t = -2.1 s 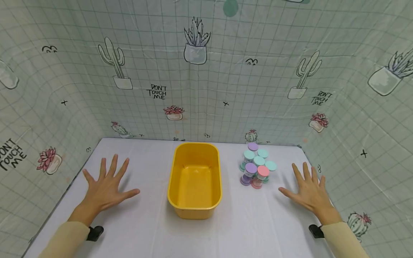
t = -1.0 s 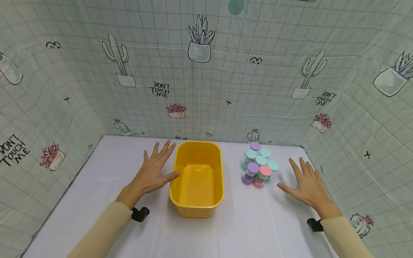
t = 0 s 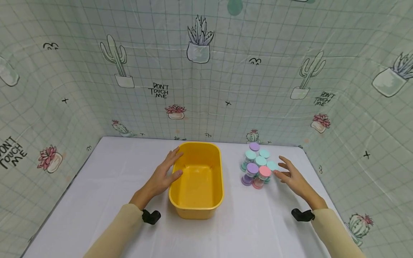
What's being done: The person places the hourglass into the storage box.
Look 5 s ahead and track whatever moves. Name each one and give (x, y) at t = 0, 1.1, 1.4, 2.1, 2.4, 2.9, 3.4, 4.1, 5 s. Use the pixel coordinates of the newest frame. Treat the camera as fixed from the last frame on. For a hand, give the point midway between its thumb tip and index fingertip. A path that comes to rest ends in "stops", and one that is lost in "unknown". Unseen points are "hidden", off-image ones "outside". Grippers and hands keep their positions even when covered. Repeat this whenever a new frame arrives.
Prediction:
mint green hourglass: (270, 171) (271, 172) (270, 171) (271, 172) (274, 170) (281, 150) (261, 138) (223, 139) (201, 152)
right hand: (276, 162) (271, 164) (269, 164) (269, 167) (273, 163) (281, 144) (261, 132) (223, 134) (201, 147)

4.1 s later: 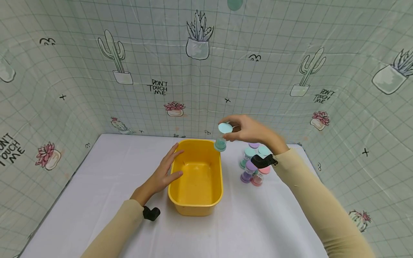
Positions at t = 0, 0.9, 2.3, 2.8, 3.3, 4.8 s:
mint green hourglass: (223, 137) (201, 150) (190, 161) stops
right hand: (222, 131) (200, 144) (189, 157) (189, 157) (188, 157) (207, 139)

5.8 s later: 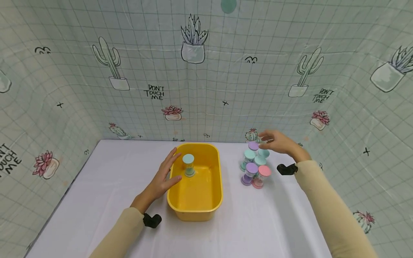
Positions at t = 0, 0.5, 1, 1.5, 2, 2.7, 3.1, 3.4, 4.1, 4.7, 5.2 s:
mint green hourglass: (263, 155) (263, 155) (263, 155) (262, 154) (263, 154) (270, 154) (274, 143) (270, 134) (234, 134) (209, 145) (204, 154)
right hand: (259, 141) (264, 149) (263, 151) (260, 150) (260, 151) (268, 150) (272, 141) (268, 130) (231, 130) (208, 142) (203, 151)

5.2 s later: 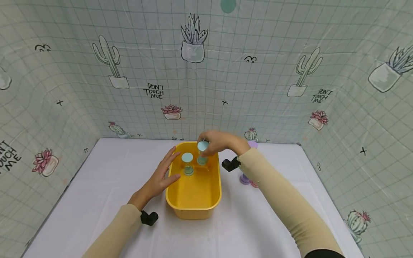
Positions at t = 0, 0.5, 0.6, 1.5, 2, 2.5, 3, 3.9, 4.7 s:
mint green hourglass: (203, 153) (200, 159) (201, 160) (199, 162) (199, 163) stops
right hand: (202, 150) (200, 156) (200, 158) (199, 160) (199, 160) (199, 161) (204, 149) (246, 133) (249, 141)

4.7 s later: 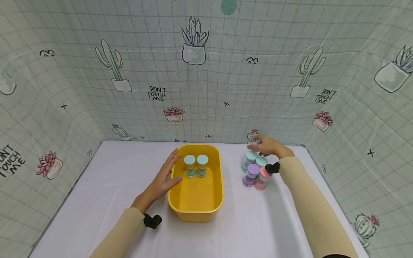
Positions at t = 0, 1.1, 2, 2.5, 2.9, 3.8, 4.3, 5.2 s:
purple hourglass: (255, 148) (253, 148) (243, 136) (220, 138) (207, 145) (191, 170) (190, 175) (190, 177)
right hand: (251, 143) (251, 146) (241, 130) (218, 133) (205, 142) (189, 168) (188, 174) (188, 177)

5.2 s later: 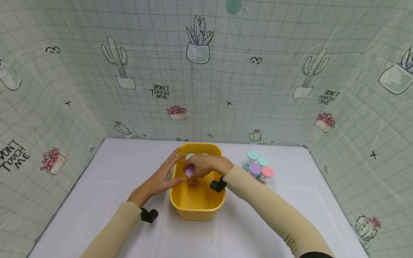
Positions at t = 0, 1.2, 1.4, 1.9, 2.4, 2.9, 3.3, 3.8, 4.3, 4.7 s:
mint green hourglass: (250, 161) (250, 161) (250, 161) (250, 161) (250, 161) (250, 161) (251, 161) (249, 161) (245, 159) (241, 154)
right hand: (190, 176) (195, 162) (205, 152) (234, 138) (248, 146) (249, 154) (248, 156) (246, 156) (242, 154) (238, 150)

